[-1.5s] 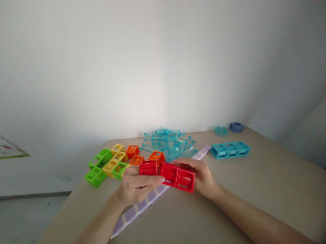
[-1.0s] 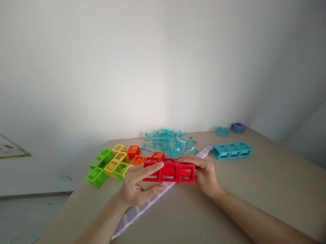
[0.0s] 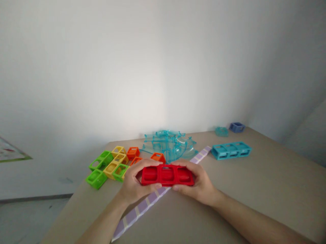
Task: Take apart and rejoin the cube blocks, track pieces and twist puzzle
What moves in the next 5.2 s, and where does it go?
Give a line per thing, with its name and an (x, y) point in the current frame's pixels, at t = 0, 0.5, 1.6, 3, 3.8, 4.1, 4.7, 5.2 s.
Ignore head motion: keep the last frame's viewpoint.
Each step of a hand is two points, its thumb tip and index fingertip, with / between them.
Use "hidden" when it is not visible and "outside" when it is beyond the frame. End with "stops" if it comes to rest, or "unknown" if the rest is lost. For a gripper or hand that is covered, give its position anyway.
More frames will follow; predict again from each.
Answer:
red cube block row: (168, 175) (169, 177) (194, 175) (238, 167) (246, 165) stops
left hand: (159, 185)/(158, 166) (162, 186)/(162, 170) (164, 176)/(170, 170) (166, 179)/(168, 183) (130, 159)/(135, 153) (136, 156)/(132, 153) (141, 162)/(137, 166) (140, 156)/(136, 164)
right hand: (174, 189)/(173, 166) (175, 185)/(173, 167) (208, 177)/(192, 163) (251, 169)/(237, 156) (163, 169)/(161, 156) (161, 170)/(160, 154) (162, 172)/(161, 161) (164, 173)/(163, 161)

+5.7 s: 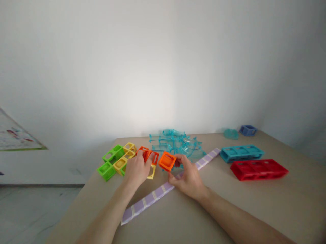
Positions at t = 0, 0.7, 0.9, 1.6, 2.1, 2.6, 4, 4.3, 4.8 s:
orange cube block: (168, 161) (173, 162) (174, 163) (176, 164) (177, 164) (175, 163) (175, 166) (175, 169) (176, 171)
orange cube block: (152, 158) (150, 154) (150, 154) (158, 157) (159, 163) (156, 168) (159, 169) (159, 171) (159, 173)
left hand: (150, 154)/(146, 157) (153, 154)/(147, 151) (154, 155)/(148, 150) (155, 160)/(157, 151) (161, 169)/(160, 153) (158, 164)/(157, 159) (159, 165)/(161, 164) (161, 168)/(163, 163) (165, 170)/(167, 166)
right hand: (173, 173)/(171, 159) (176, 170)/(177, 159) (175, 170)/(177, 161) (178, 170)/(178, 158) (178, 170)/(178, 157) (177, 170)/(178, 157) (178, 175)/(176, 159) (178, 178)/(175, 160) (179, 179)/(176, 162)

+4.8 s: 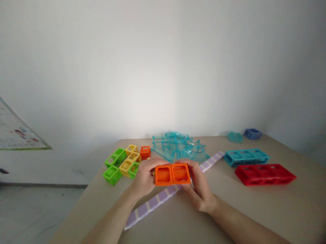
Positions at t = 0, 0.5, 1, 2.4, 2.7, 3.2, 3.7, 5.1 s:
orange cube block: (181, 174) (181, 174) (182, 170) (180, 169) (180, 169) (180, 168) (179, 169) (186, 164)
orange cube block: (164, 175) (164, 176) (165, 171) (164, 170) (164, 169) (165, 169) (163, 170) (171, 162)
orange cube block: (146, 152) (146, 152) (146, 152) (145, 148) (141, 149) (138, 147) (131, 146) (158, 157)
left hand: (168, 173)/(171, 168) (168, 173)/(172, 168) (141, 155)/(146, 152) (141, 150)/(141, 149) (138, 146)/(137, 145) (135, 149)/(133, 144) (132, 149)/(131, 141) (155, 155)/(156, 146)
right hand: (184, 182)/(180, 164) (184, 183)/(180, 165) (185, 178)/(183, 162) (183, 176)/(181, 162) (183, 176)/(181, 162) (182, 175)/(180, 161) (181, 176)/(179, 163) (188, 171)/(189, 157)

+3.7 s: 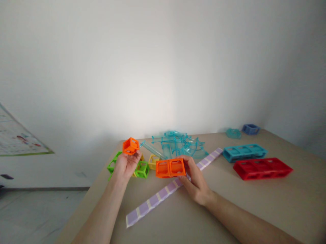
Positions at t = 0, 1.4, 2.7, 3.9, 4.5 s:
orange cube block: (177, 167) (184, 161) (187, 160) (252, 202) (313, 192)
orange cube block: (162, 169) (169, 161) (172, 160) (241, 204) hidden
orange cube block: (131, 146) (157, 157) (157, 159) (228, 206) (278, 205)
left hand: (132, 149)/(131, 142) (154, 155)/(155, 145) (164, 169)/(161, 154) (165, 177)/(173, 172) (170, 183)/(177, 182)
right hand: (180, 174)/(178, 161) (187, 168)/(187, 154) (189, 166)/(188, 153) (252, 212)/(233, 191) (248, 172)/(238, 154)

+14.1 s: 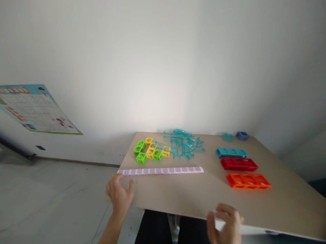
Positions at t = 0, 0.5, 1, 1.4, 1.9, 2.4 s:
green cube block: (142, 158) (143, 158) (142, 158) (141, 159) (164, 158) (173, 161)
left hand: (128, 180)/(121, 175) (145, 158)/(142, 153) (143, 157)/(142, 156) (141, 156)/(140, 156) (166, 159)/(166, 156) (161, 152)/(162, 150)
right hand: (214, 212)/(217, 216) (172, 174)/(168, 174) (173, 171)/(169, 169) (175, 168)/(170, 165) (172, 168)/(173, 154) (174, 163)/(174, 154)

